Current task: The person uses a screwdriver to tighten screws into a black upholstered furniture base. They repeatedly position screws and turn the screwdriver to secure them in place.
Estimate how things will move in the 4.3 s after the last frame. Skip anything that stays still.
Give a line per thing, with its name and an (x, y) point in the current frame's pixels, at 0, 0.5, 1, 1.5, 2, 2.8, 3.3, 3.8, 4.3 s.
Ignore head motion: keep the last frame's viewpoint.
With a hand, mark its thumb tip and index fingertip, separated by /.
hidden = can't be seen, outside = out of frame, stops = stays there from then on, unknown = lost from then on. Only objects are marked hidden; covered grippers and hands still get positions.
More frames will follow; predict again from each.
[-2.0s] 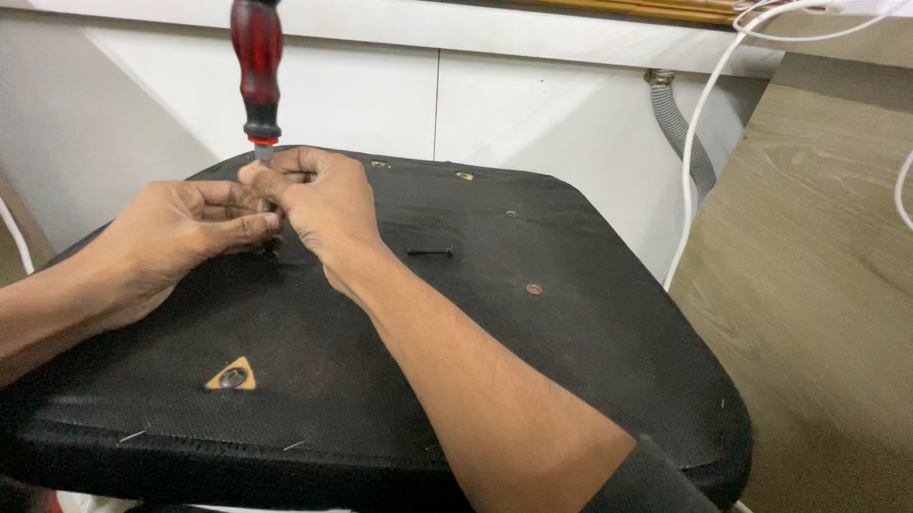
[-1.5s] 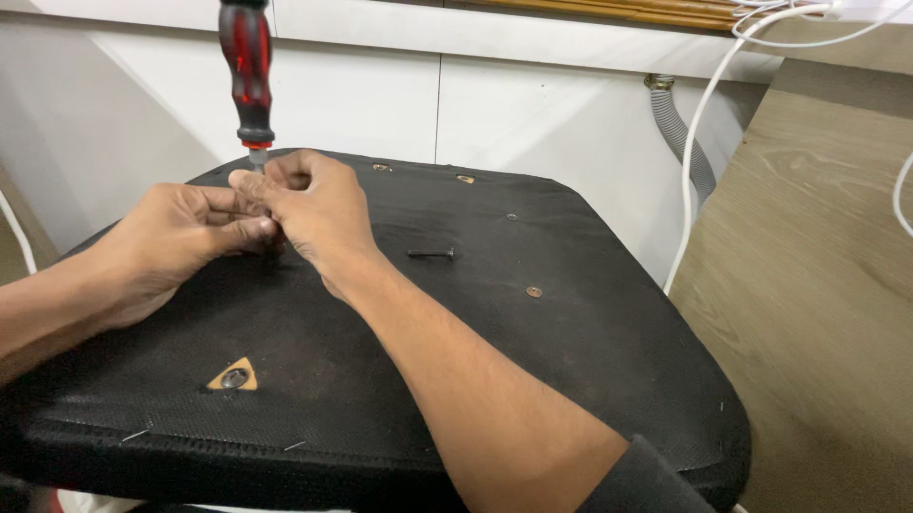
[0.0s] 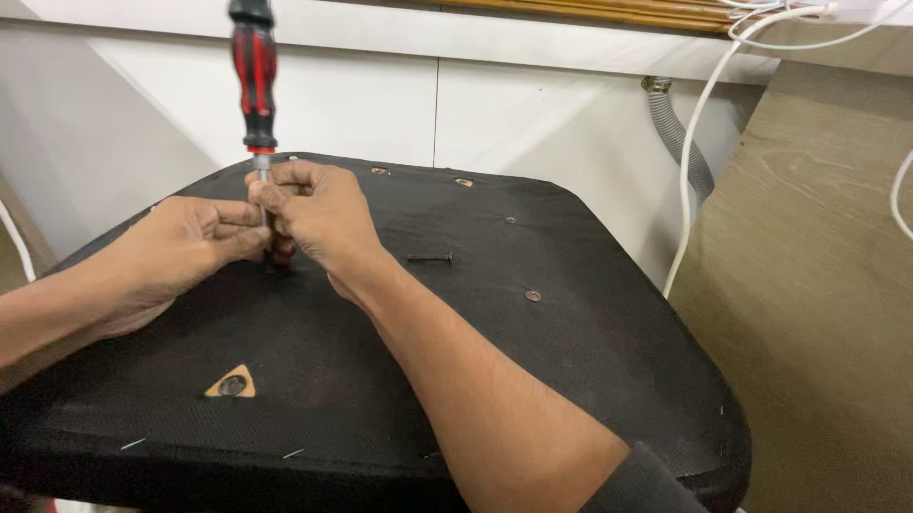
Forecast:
right hand: (247, 181)/(250, 191) (243, 179)/(244, 199) (245, 182)/(246, 194) (245, 185)/(267, 202) (261, 137)/(252, 133) (248, 139)/(232, 141) (255, 124)/(225, 118) (229, 139)/(232, 135) (255, 132)/(259, 126)

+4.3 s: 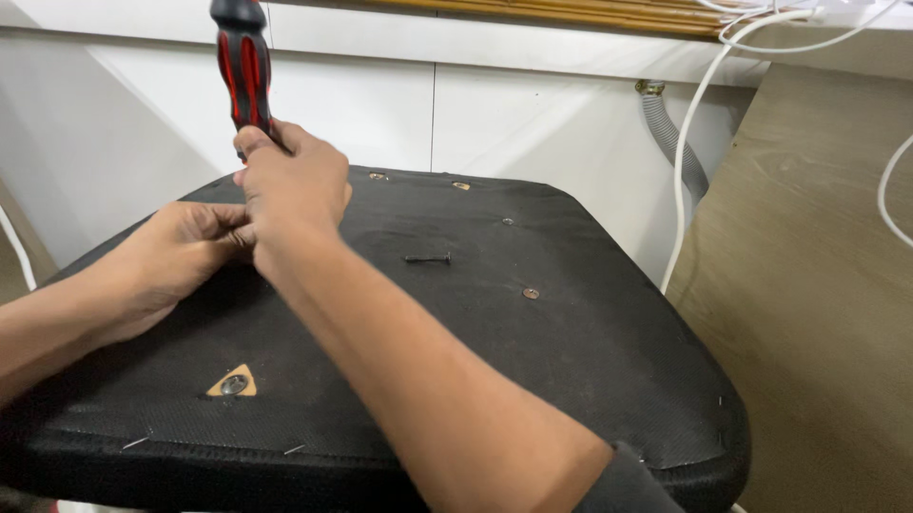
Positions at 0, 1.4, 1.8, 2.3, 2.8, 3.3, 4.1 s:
red and black screwdriver: (255, 138) (270, 128) (278, 87) (281, 80) (398, 68) (450, 131) (473, 142)
long black screw: (428, 258) (428, 258) (301, 258) (274, 256) hidden hidden (424, 268)
left hand: (259, 233)/(279, 247) (286, 165)/(309, 194) (311, 120)/(343, 153) (311, 105)/(366, 129) (363, 237)/(355, 207) (312, 250)/(350, 250) (430, 253)/(440, 245)
right hand: (246, 141)/(250, 135) (345, 195)/(362, 167) (336, 258)/(336, 253) (297, 186)/(303, 168) (395, 143)/(377, 130) (442, 144)/(436, 149) (477, 143)/(445, 156)

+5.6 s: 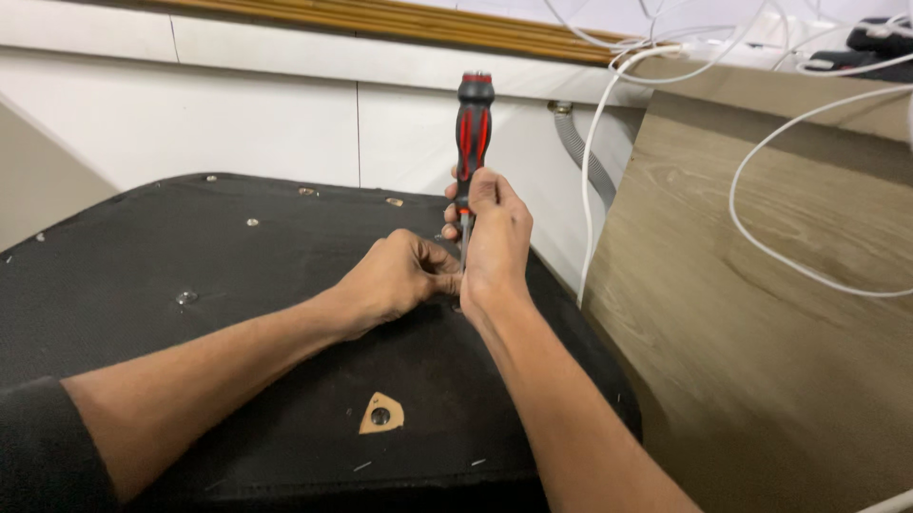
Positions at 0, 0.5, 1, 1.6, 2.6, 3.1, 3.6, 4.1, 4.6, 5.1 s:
right hand: (481, 164)/(454, 173) (471, 169)/(462, 171) (471, 171)/(456, 174) (479, 169)/(456, 178) (479, 171)/(463, 173) (468, 175)/(464, 177) stops

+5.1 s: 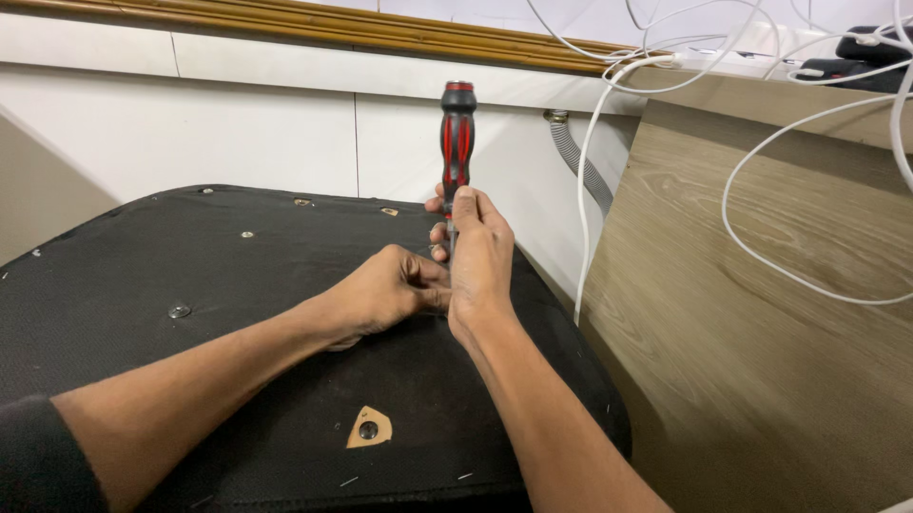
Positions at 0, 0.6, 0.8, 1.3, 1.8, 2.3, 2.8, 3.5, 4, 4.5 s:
left hand: (454, 302)/(460, 302) (449, 302)/(446, 310) (448, 306)/(439, 313) (455, 305)/(464, 299) (449, 305)/(439, 316) (454, 304)/(443, 313) (449, 308)/(437, 316) (452, 304)/(449, 310) stops
right hand: (456, 190)/(436, 191) (461, 187)/(441, 194) (446, 192)/(440, 192) (465, 190)/(452, 190) (451, 193)/(449, 191) (472, 195)/(456, 191) (469, 187)/(441, 195) (467, 187)/(447, 189) stops

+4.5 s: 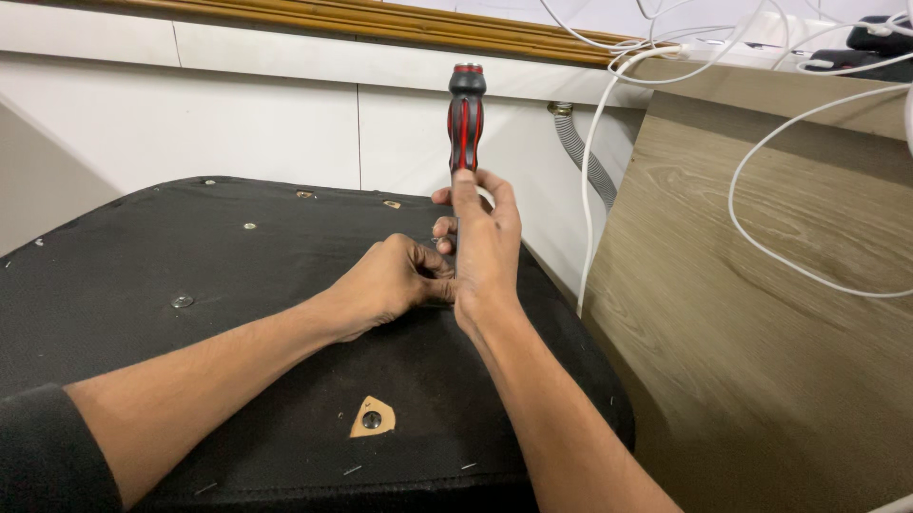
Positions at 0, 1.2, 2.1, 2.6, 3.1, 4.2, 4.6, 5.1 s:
left hand: (456, 296)/(446, 302) (458, 290)/(461, 293) stops
right hand: (462, 177)/(454, 183) (466, 174)/(453, 186) (481, 176)/(464, 180) (454, 178)/(455, 178) (463, 178)/(458, 180) (464, 176)/(450, 179) (472, 178)/(446, 183) (448, 180)/(451, 177)

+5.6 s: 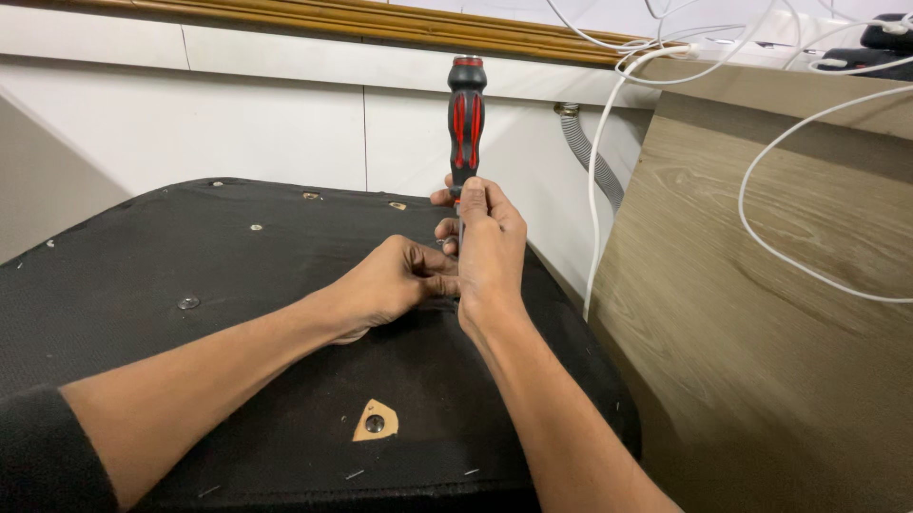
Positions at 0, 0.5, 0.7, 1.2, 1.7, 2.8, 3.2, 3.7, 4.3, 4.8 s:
red and black screwdriver: (462, 177) (461, 177) (451, 179) (462, 178) (463, 176) (465, 178) (483, 178) (520, 177) (570, 191) (454, 255)
long black screw: hidden hidden hidden hidden hidden hidden hidden hidden (448, 269) (406, 219)
left hand: (463, 289)/(467, 291) (463, 289)/(462, 297) (464, 290)/(462, 294) (462, 289)/(465, 290) (462, 289)/(463, 285) (459, 294)/(465, 291) (464, 296)/(471, 296) (463, 293)/(472, 287) (452, 252)/(462, 251) (403, 196)/(415, 209)
right hand: (468, 180)/(445, 185) (455, 186)/(458, 185) (456, 182)/(440, 186) (466, 183)/(449, 188) (471, 186)/(452, 191) (470, 182)/(456, 185) (499, 175)/(460, 194) (533, 174)/(494, 188) (595, 191)/(547, 193) (450, 214)/(435, 245)

